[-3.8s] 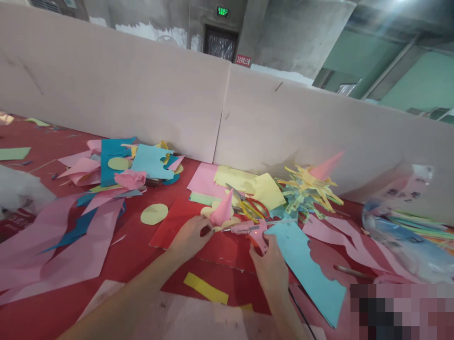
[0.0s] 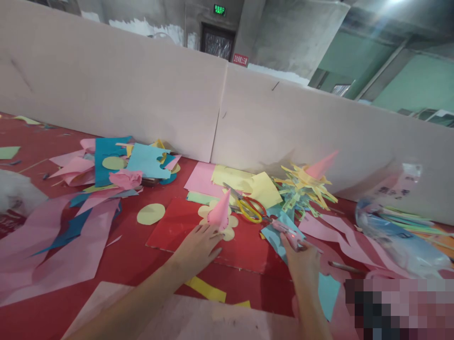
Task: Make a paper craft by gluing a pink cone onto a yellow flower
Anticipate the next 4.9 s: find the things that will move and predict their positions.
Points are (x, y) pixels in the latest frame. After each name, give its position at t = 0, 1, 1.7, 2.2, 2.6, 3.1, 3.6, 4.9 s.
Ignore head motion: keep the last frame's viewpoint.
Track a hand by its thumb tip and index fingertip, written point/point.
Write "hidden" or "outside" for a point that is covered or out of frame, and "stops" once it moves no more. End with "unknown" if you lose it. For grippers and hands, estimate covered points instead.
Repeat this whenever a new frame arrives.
left hand: (220, 248)/(224, 239) (220, 247)/(226, 238) (219, 248)/(226, 237) (215, 232)/(220, 228) (227, 196)/(225, 186) (225, 191)/(230, 187) (225, 209)/(228, 183) (210, 237)/(216, 205)

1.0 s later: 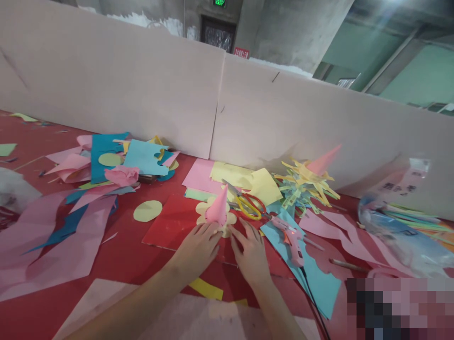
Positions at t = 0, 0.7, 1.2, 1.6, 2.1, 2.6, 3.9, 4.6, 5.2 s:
left hand: (217, 244)/(224, 236) (217, 245)/(224, 235) (212, 230)/(217, 225) (223, 192)/(222, 182) (222, 188)/(227, 183) (222, 206)/(226, 179) (207, 234)/(214, 202) (225, 202)/(225, 199) (220, 197)/(224, 188)
right hand: (235, 238)/(229, 226) (235, 240)/(228, 225) (234, 239)/(229, 224) (241, 232)/(234, 224) (247, 222)/(244, 218) (228, 227)/(228, 223) (228, 227)/(229, 227) (229, 230)/(225, 217) (232, 230)/(231, 213)

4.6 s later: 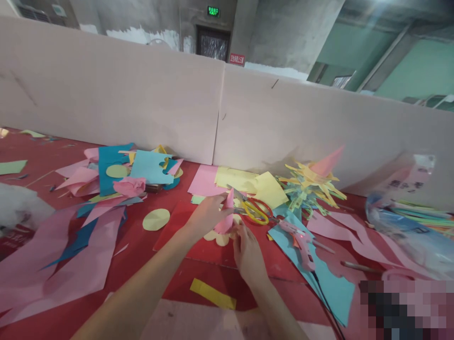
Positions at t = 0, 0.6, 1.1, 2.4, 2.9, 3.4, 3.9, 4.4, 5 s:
yellow paper flower: (223, 230) (223, 225) (222, 225) (225, 228) (225, 228) (225, 224) (222, 225) (222, 221) (221, 221)
pink hot glue gun: (300, 240) (300, 240) (300, 240) (299, 235) (307, 231) (279, 226) (279, 226) (272, 232) (258, 232)
left hand: (232, 208)/(232, 205) (228, 204)/(231, 195) (202, 217)/(211, 210) (233, 198)/(231, 195) (228, 200)/(231, 199) (233, 231)/(231, 232) (228, 242)/(227, 240) (224, 235)/(224, 238) (224, 236)/(224, 238)
right hand: (237, 237)/(233, 224) (240, 236)/(239, 219) (240, 237)/(235, 225) (298, 237)/(304, 245) (307, 233)/(307, 242) (275, 233)/(285, 237) (275, 235)/(286, 240) (271, 243)/(279, 240) (262, 246)/(268, 241)

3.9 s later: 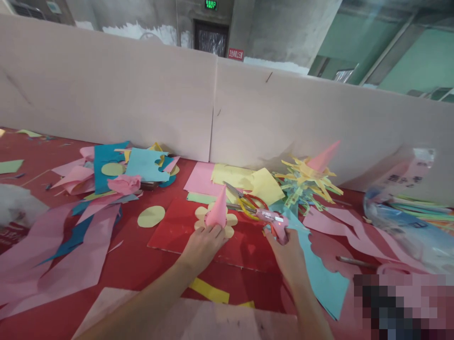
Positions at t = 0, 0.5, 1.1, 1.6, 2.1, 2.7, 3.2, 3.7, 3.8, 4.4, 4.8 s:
pink hot glue gun: (274, 222) (267, 228) (253, 228) (254, 227) (257, 225) (256, 222) (273, 223) (294, 230) (294, 229) (297, 237) (297, 237)
right hand: (269, 230)/(280, 235) (265, 239)/(274, 236) (256, 241)/(262, 237) (258, 240)/(264, 236) (259, 237)/(266, 235) (258, 235)/(264, 232) (271, 231)/(280, 233) (293, 233)/(307, 237) (294, 230)/(303, 233) (235, 239)/(229, 224) (236, 243)/(228, 225)

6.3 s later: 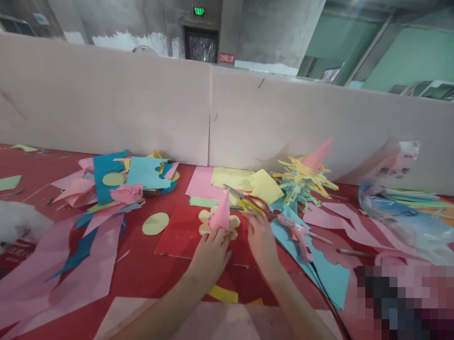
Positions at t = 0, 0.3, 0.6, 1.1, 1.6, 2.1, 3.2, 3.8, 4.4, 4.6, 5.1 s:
pink paper cone: (221, 213) (221, 213) (221, 212) (221, 212) (220, 215) (227, 213) (217, 223) stops
yellow paper flower: (219, 224) (218, 224) (217, 223) (216, 223) (216, 227) (215, 240) stops
red and yellow scissors: (248, 202) (243, 199) (243, 195) (239, 193) (236, 190) stops
yellow paper strip: (223, 294) (223, 294) (223, 294) (223, 294) (223, 294) (223, 294) (223, 294) (225, 300) (221, 304) (220, 302) (224, 310)
yellow paper strip: (257, 301) (257, 301) (257, 301) (257, 301) (257, 301) (257, 301) (257, 301) (247, 314) (239, 291) (242, 291) (243, 299)
left hand: (229, 249)/(230, 236) (228, 250)/(230, 236) (228, 250)/(230, 236) (219, 236)/(221, 241) (200, 217)/(204, 222) (199, 209)/(199, 206) (198, 225)/(198, 222) (203, 329)/(213, 330) outside (208, 330)/(219, 325) (213, 315)/(219, 307)
right hand: (251, 223)/(242, 213) (249, 206)/(252, 204) (248, 200)/(251, 197) unknown

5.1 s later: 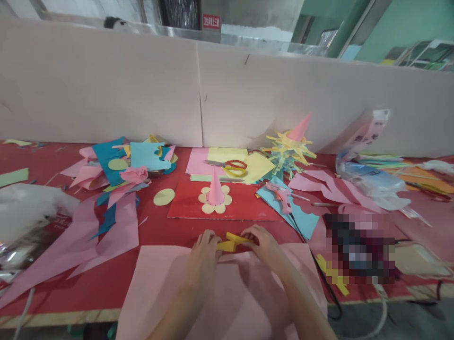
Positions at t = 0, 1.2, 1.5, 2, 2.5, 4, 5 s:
yellow paper strip: (226, 246) (230, 220) (236, 195) (238, 208) (238, 208) hidden hidden
yellow paper strip: (239, 240) (237, 234) (252, 208) stops
bunch of yellow paper strips: (332, 274) (332, 274) (332, 274) (328, 273) (324, 273) (239, 205) (239, 205)
left hand: (218, 249)/(221, 245) (223, 226)/(223, 224) (233, 205)/(231, 197) (232, 211)/(237, 203) (232, 210)/(236, 203) (232, 213)/(238, 207) (231, 213)/(238, 208)
right hand: (244, 240)/(242, 238) (246, 237)/(242, 229) (255, 210)/(256, 205) (298, 234)/(297, 233) (324, 267)/(328, 271) (283, 198)/(281, 196) (262, 194)/(259, 194)

